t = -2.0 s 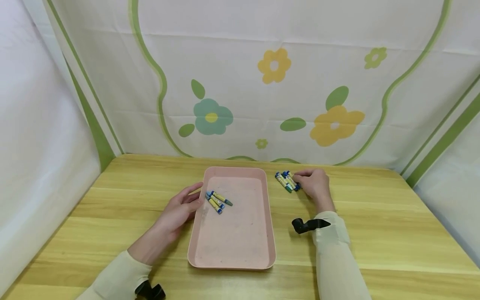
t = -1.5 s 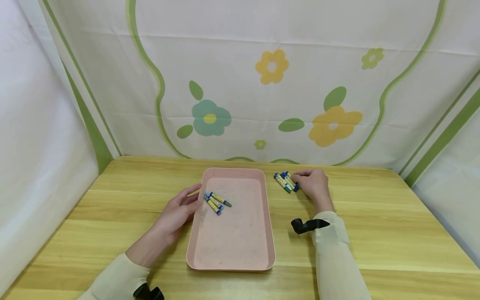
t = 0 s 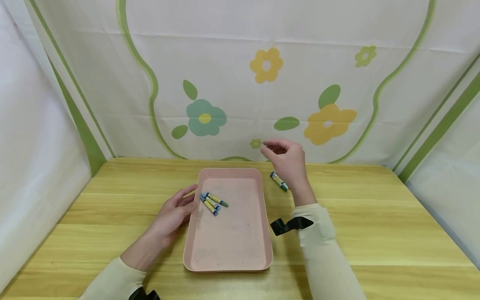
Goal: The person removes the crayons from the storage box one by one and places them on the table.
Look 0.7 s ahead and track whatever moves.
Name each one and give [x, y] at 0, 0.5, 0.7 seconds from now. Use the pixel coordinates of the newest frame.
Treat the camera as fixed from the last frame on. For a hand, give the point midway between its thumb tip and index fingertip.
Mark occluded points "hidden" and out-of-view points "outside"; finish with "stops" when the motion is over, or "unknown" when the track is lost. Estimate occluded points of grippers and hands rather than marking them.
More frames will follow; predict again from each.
right hand: [263, 146] [246, 149] [239, 150]

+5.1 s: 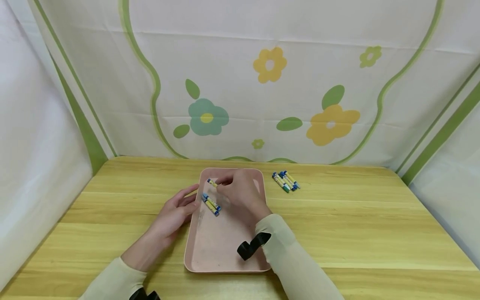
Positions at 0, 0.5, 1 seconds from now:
right hand: [215, 187] [215, 187] [216, 177]

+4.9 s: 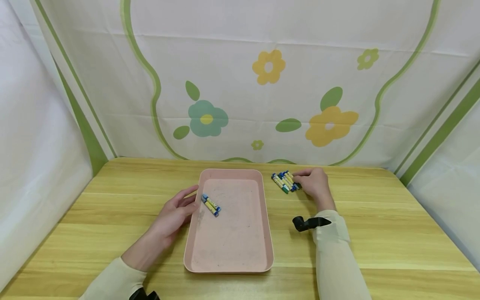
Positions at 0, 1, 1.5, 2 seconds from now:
right hand: [294, 177] [293, 170] [291, 160] [285, 154]

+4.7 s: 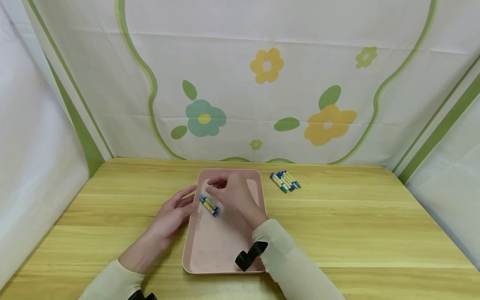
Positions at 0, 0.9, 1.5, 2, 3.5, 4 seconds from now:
light blue crayon with yellow wrapper: [210, 203] [211, 202] [213, 200] [212, 196] [209, 187] [216, 179]
right hand: [205, 187] [209, 200] [210, 203] [211, 197] [206, 188] [216, 180]

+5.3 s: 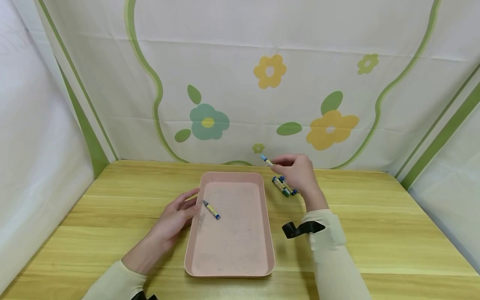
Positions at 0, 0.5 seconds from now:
light blue crayon with yellow wrapper: [271, 164] [288, 161]
right hand: [272, 164] [289, 162]

